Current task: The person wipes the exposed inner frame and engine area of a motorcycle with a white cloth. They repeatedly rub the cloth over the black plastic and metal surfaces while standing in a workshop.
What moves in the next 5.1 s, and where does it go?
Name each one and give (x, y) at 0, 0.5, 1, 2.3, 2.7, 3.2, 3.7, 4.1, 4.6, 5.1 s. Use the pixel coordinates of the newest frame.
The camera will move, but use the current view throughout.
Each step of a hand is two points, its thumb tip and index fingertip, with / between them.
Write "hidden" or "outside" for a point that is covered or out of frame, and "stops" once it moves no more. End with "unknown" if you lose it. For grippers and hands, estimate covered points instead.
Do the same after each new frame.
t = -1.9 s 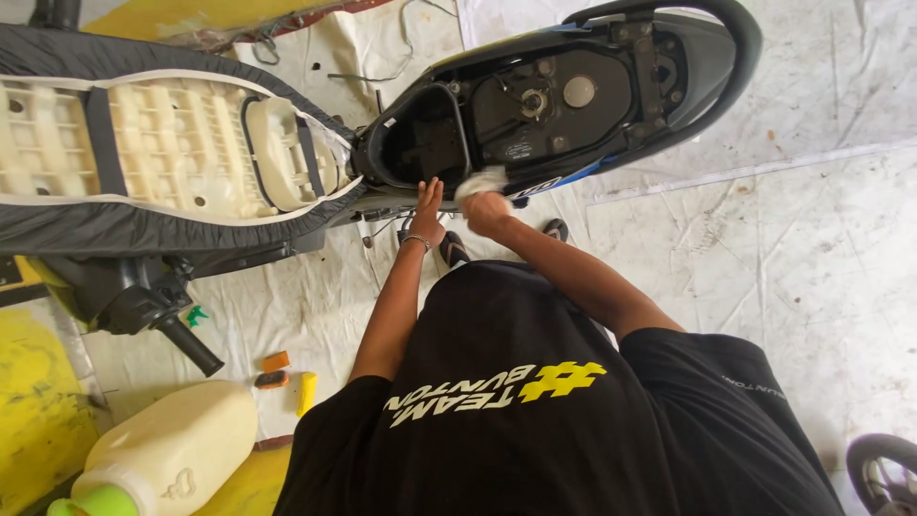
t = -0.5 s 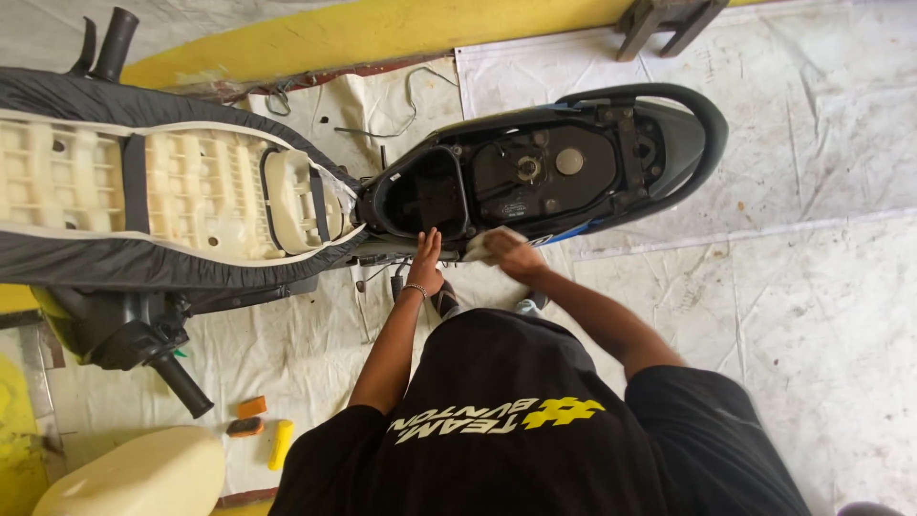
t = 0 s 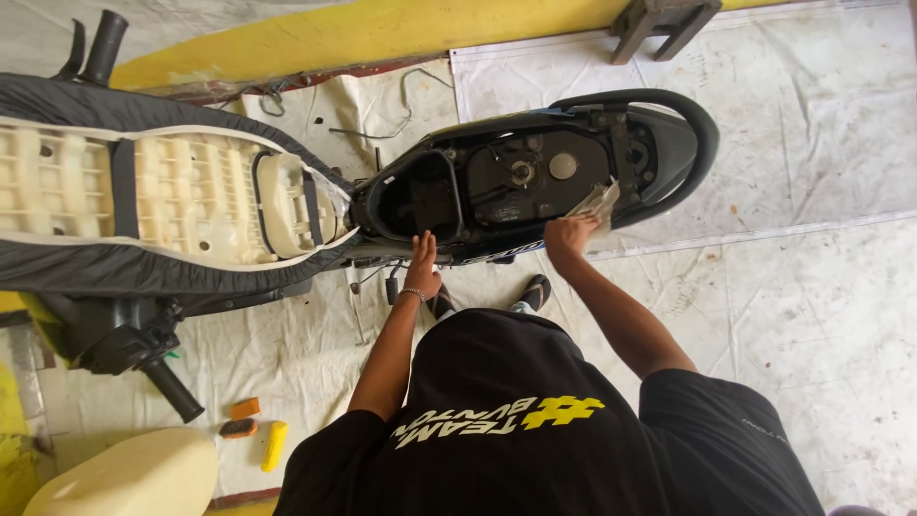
white cleaning cloth: (599, 206) (472, 262) (603, 194) (536, 226) (470, 251) (606, 182) (480, 229) (523, 225) (539, 223) (507, 239)
right hand: (559, 228)/(572, 218) (457, 271)/(451, 263) (579, 200)/(590, 187) (504, 236)/(502, 223) (487, 255)/(466, 240) (591, 210)/(598, 200) (461, 263)/(466, 263) (542, 240)/(537, 221) (503, 246)/(518, 232) (515, 243)/(494, 227)

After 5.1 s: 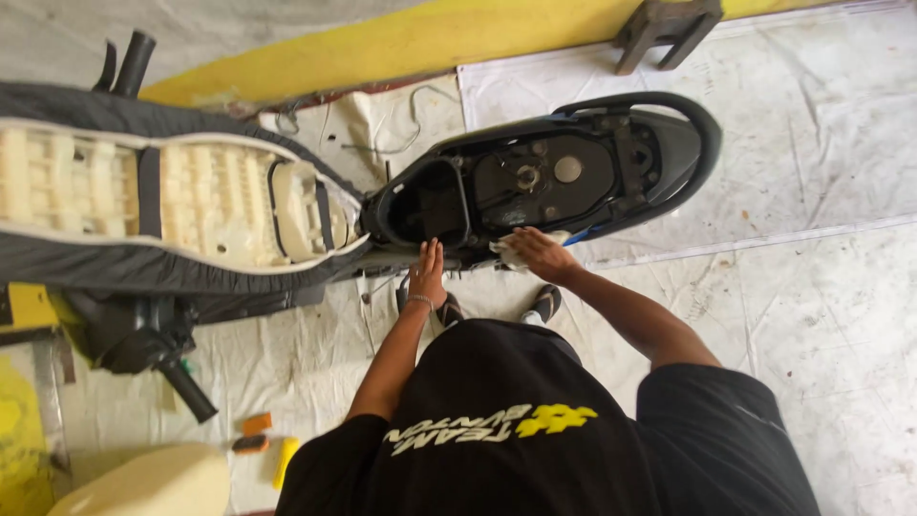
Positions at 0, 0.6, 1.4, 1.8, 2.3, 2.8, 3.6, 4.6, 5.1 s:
white cleaning cloth: (521, 249) (559, 246) (593, 215) (551, 236) (483, 271) (600, 211) (522, 258) (497, 269) (525, 260)
right hand: (529, 253)/(509, 238) (524, 235)/(537, 221) (594, 216)/(606, 199) (531, 238)/(551, 226) (495, 279)/(476, 274) (585, 216)/(610, 208) (550, 262)/(537, 256) (481, 277)/(498, 266) (532, 248)/(514, 245)

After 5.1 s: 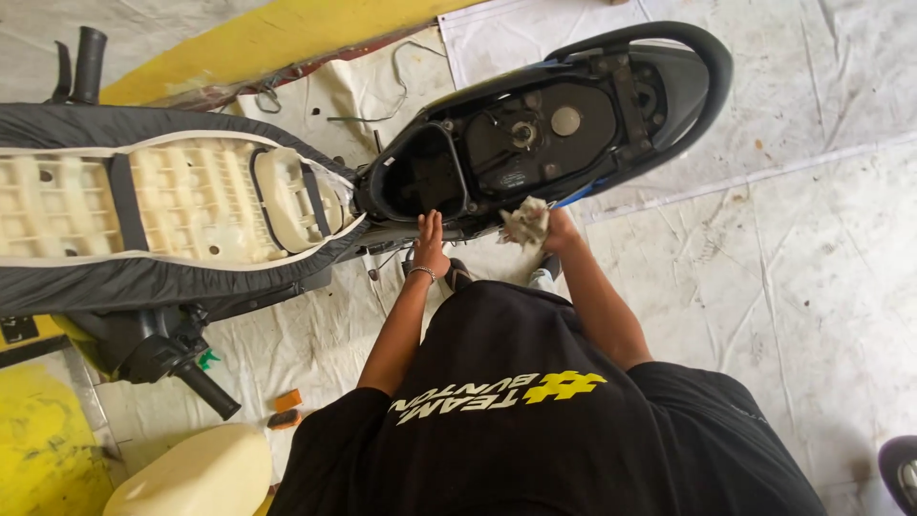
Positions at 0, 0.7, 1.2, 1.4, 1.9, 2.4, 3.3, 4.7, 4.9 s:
white cleaning cloth: (526, 222) (493, 237) (548, 206) (598, 156) (443, 230) (545, 201) (458, 221) (568, 174) (510, 210)
right hand: (533, 209)/(514, 207) (479, 227)/(464, 225) (564, 190)/(557, 190) (598, 170)/(609, 165) (441, 259)/(448, 232) (563, 212)/(549, 193) (456, 251)/(455, 227) (555, 197)/(563, 188) (502, 234)/(509, 212)

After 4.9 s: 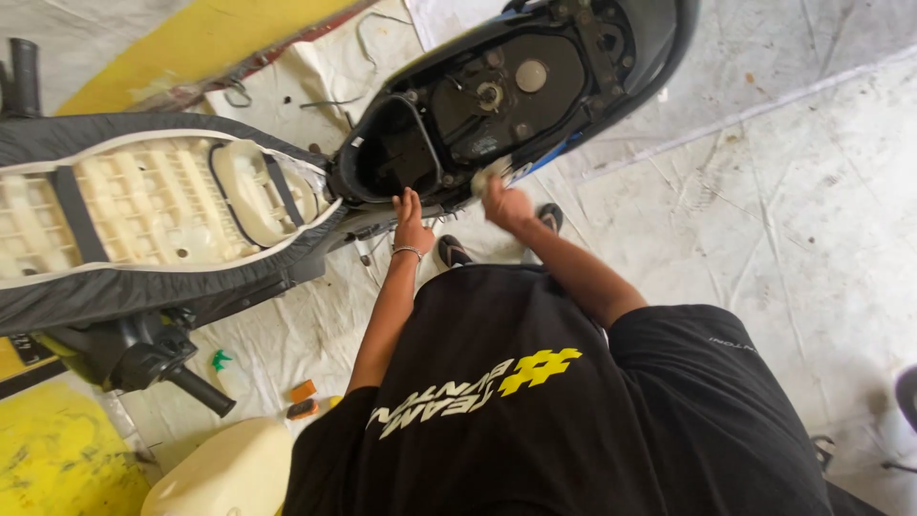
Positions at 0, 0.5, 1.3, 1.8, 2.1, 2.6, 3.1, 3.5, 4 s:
white cleaning cloth: (490, 176) (525, 153) (453, 188) (525, 185) (527, 188) (566, 137) (449, 184) (513, 167) (581, 193)
right hand: (485, 202)/(489, 179) (527, 160)/(536, 156) (468, 199)/(456, 189) (534, 184)/(530, 176) (534, 178)/(523, 169) (542, 154)/(546, 117) (464, 221)/(456, 194) (517, 187)/(496, 179) (587, 178)/(580, 173)

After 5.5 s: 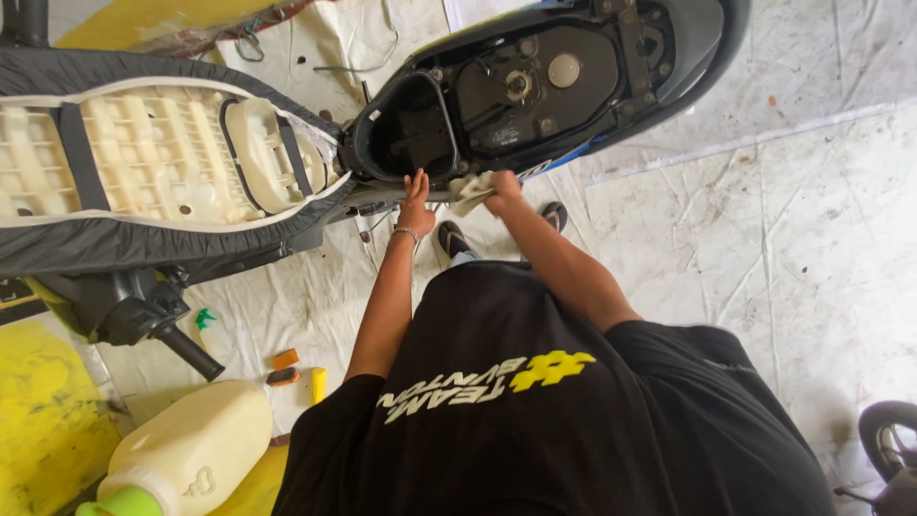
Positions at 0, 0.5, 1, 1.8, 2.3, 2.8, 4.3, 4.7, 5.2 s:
white cleaning cloth: (473, 191) (560, 117) (489, 188) (575, 136) (483, 188) (562, 214) (459, 211) (620, 165) (504, 204)
right hand: (492, 168)/(487, 167) (538, 164)/(561, 124) (481, 201)/(453, 195) (558, 157)/(574, 133) (496, 215)/(483, 189) (566, 179)/(568, 171) (469, 197)/(467, 193) (635, 151)/(626, 142) (519, 187)/(520, 179)

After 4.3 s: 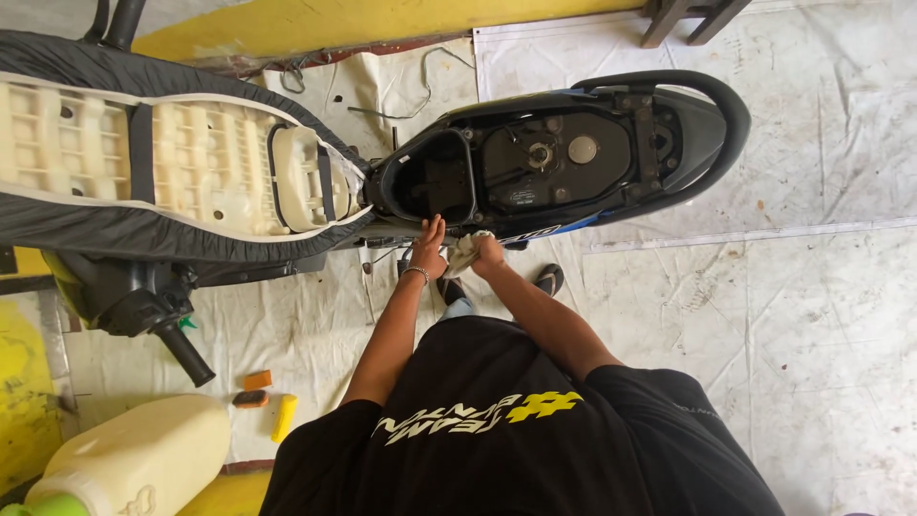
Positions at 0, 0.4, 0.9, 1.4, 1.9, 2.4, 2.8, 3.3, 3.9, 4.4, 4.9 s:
white cleaning cloth: (464, 251) (618, 233) (507, 251) (547, 234) (497, 239) (605, 175) (468, 228) (624, 166) (458, 221) (579, 187) (552, 209)
right hand: (476, 239)/(474, 235) (633, 222)/(625, 214) (522, 237)/(525, 230) (570, 219)/(568, 213) (510, 223)/(507, 219) (575, 194)/(596, 175) (467, 249)/(453, 231) (609, 198)/(616, 195) (466, 240)/(460, 223) (581, 211)/(567, 197) (509, 225)/(528, 211)

